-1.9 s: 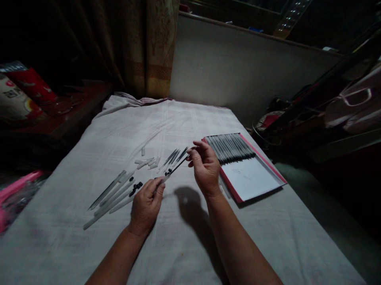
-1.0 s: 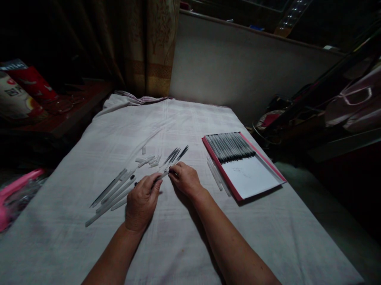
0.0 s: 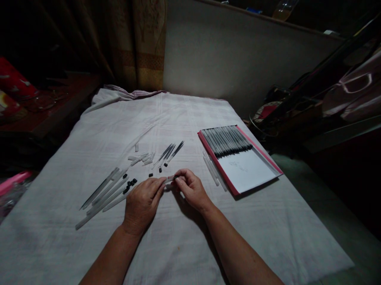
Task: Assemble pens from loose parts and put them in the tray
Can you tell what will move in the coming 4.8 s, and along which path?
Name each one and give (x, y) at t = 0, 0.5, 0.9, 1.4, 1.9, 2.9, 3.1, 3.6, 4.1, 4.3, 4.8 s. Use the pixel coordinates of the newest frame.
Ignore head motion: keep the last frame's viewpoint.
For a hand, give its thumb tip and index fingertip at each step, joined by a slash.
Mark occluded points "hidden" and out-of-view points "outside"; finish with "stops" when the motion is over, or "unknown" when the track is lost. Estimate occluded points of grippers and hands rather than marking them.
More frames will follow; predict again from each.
translucent pen barrel: (167, 181) (168, 182) (170, 183) (170, 182) (170, 182) (170, 183) (171, 183) (171, 182) (145, 176) (131, 172) (142, 171)
left hand: (164, 186)/(166, 180) (165, 187)/(167, 180) (167, 188)/(169, 182) (166, 188)/(168, 183) (166, 188)/(168, 182) (167, 189)/(168, 183) (167, 189)/(169, 183) (166, 188)/(168, 181) (141, 173)/(147, 173) (131, 171)/(138, 174) (144, 174)/(148, 172)
right hand: (175, 179)/(176, 177) (175, 180)/(174, 178) (177, 180)/(178, 189) (177, 181)/(175, 183) (178, 182)/(176, 185) (177, 182)/(176, 186) (177, 182)/(178, 189) (177, 180)/(179, 189) (166, 178)/(168, 189) (156, 169)/(157, 171) (149, 162)/(149, 161)

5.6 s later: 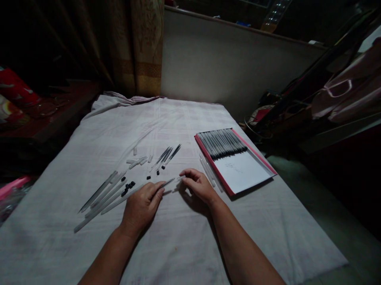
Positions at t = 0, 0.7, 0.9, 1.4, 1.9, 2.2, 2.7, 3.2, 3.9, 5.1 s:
translucent pen barrel: (161, 186) (167, 190) (167, 190) (168, 186) (184, 161) (213, 140) (212, 143) hidden hidden hidden
translucent pen cap: (180, 179) (176, 186) (175, 187) (181, 180) (195, 146) (206, 130) hidden hidden hidden hidden
black ink refill: (174, 153) (174, 153) (174, 153) (174, 153) (174, 153) (174, 153) (174, 153) (174, 153) (171, 157) (103, 165)
left hand: (163, 190)/(165, 184) (166, 194)/(168, 190) (166, 194)/(169, 191) (165, 191)/(168, 186) (164, 189)/(167, 185) (163, 188)/(166, 185) (162, 188)/(166, 185) (160, 187)/(160, 194) (160, 186)/(159, 196) (111, 173)/(111, 169)
right hand: (182, 179)/(180, 176) (177, 187)/(175, 185) (177, 188)/(176, 187) (181, 180)/(181, 178) (180, 167)/(178, 167) (214, 140)/(212, 142) (212, 144)/(212, 144) (180, 159)/(178, 158) (176, 157)/(174, 158) (153, 169)/(150, 176)

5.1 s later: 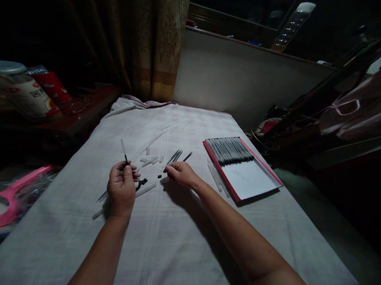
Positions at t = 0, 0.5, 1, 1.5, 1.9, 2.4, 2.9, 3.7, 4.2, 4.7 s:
black ink refill: (126, 159) (132, 159) (126, 164) (146, 174) (153, 175) (162, 177) (137, 162) hidden hidden hidden
translucent pen barrel: (141, 192) (142, 193) (174, 174) (193, 178) (188, 179) (181, 177) (143, 169) (166, 176) (178, 182) (180, 181)
small black end plug: (173, 168) (173, 168) (173, 168) (173, 168) (173, 168) (173, 168) (173, 168) (177, 176) (177, 182) (177, 183)
left hand: (130, 167)/(129, 164) (136, 167)/(134, 165) (137, 165)/(133, 167) (159, 173)/(151, 174) (161, 174)/(154, 175) (169, 179)/(167, 176) (147, 170)/(145, 169) (165, 182)/(169, 175) (173, 188)/(175, 183) (174, 189)/(176, 184)
right hand: (165, 168)/(162, 174) (153, 189)/(154, 189) (179, 183)/(177, 183) (178, 178)/(182, 177) (174, 179)/(176, 177) (168, 176)/(170, 178) (180, 170)/(181, 176) (177, 177)/(176, 176) (179, 185)/(175, 182) (180, 185)/(175, 185)

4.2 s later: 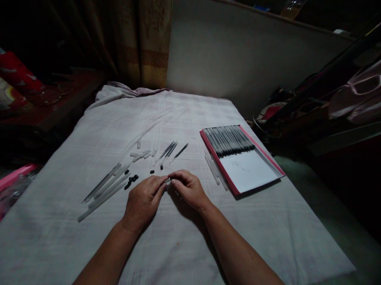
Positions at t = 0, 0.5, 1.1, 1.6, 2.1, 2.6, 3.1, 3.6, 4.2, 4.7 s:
left hand: (166, 185)/(168, 179) (167, 185)/(169, 180) (167, 187)/(171, 183) (167, 187)/(171, 183) (167, 186)/(170, 183) (167, 187)/(170, 183) (167, 186)/(170, 183) (167, 187)/(169, 182) (165, 185)/(163, 184) (164, 183)/(163, 183)
right hand: (173, 181)/(168, 178) (173, 181)/(168, 181) (172, 181)/(174, 189) (173, 182)/(171, 184) (173, 184)/(172, 184) (174, 184)/(172, 184) (173, 185)/(171, 184) (175, 184)/(172, 184) (176, 180)/(175, 180) (176, 176)/(178, 173)

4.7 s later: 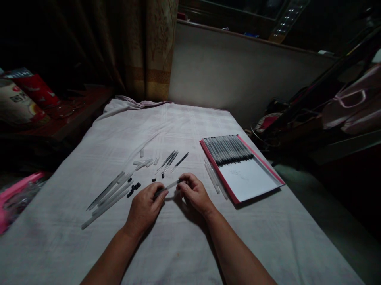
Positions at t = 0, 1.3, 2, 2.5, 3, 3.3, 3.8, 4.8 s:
translucent pen barrel: (170, 186) (173, 182) (185, 183) (189, 181) (185, 186) (181, 190) (181, 194) (177, 195)
translucent pen cap: (156, 162) (156, 162) (156, 162) (157, 162) (167, 186) (167, 188) (167, 191) (167, 193)
left hand: (166, 191)/(164, 191) (160, 186)/(160, 185) (152, 160)/(152, 160) (157, 162)/(156, 161) (170, 189)/(165, 185) (169, 190)/(165, 186) (170, 193)/(168, 189) (170, 195)/(168, 194)
right hand: (177, 184)/(178, 181) (188, 178)/(189, 179) (185, 186)/(185, 189) (188, 185)/(185, 186) (187, 189)/(181, 188) (186, 192)/(179, 192) (185, 196)/(179, 195) (180, 198)/(175, 200)

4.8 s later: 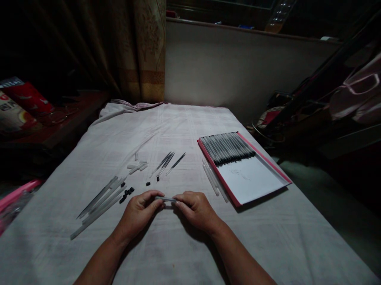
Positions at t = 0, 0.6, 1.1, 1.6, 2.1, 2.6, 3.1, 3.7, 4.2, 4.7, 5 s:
translucent pen barrel: (173, 200) (206, 162) (218, 147) (214, 146) hidden hidden hidden hidden hidden hidden hidden
translucent pen cap: (161, 198) (196, 151) hidden hidden hidden hidden hidden hidden hidden hidden hidden
black ink refill: (164, 160) (164, 160) (164, 160) (164, 160) (164, 164) (164, 168) (165, 172) (192, 181) (185, 197) (184, 202) (195, 182)
translucent pen cap: (134, 170) (134, 170) (134, 170) (134, 170) hidden hidden hidden (130, 170) (160, 191) stops
left hand: (164, 200)/(163, 199) (159, 190)/(157, 181) (158, 190)/(158, 184) (154, 187)/(156, 186) (122, 179)/(126, 179) (119, 178)/(125, 177) (121, 178)/(126, 175) (133, 172)/(132, 171) (162, 195)/(158, 190) (161, 194)/(157, 189) (163, 195)/(160, 191)
right hand: (175, 203)/(170, 205) (208, 166)/(205, 165) (218, 145)/(219, 145) (213, 145)/(211, 143) (158, 165)/(156, 163) (165, 167)/(164, 168) (169, 169)/(170, 171) (196, 177)/(201, 176) (186, 184)/(191, 169) (181, 189)/(180, 180) (186, 184)/(182, 185)

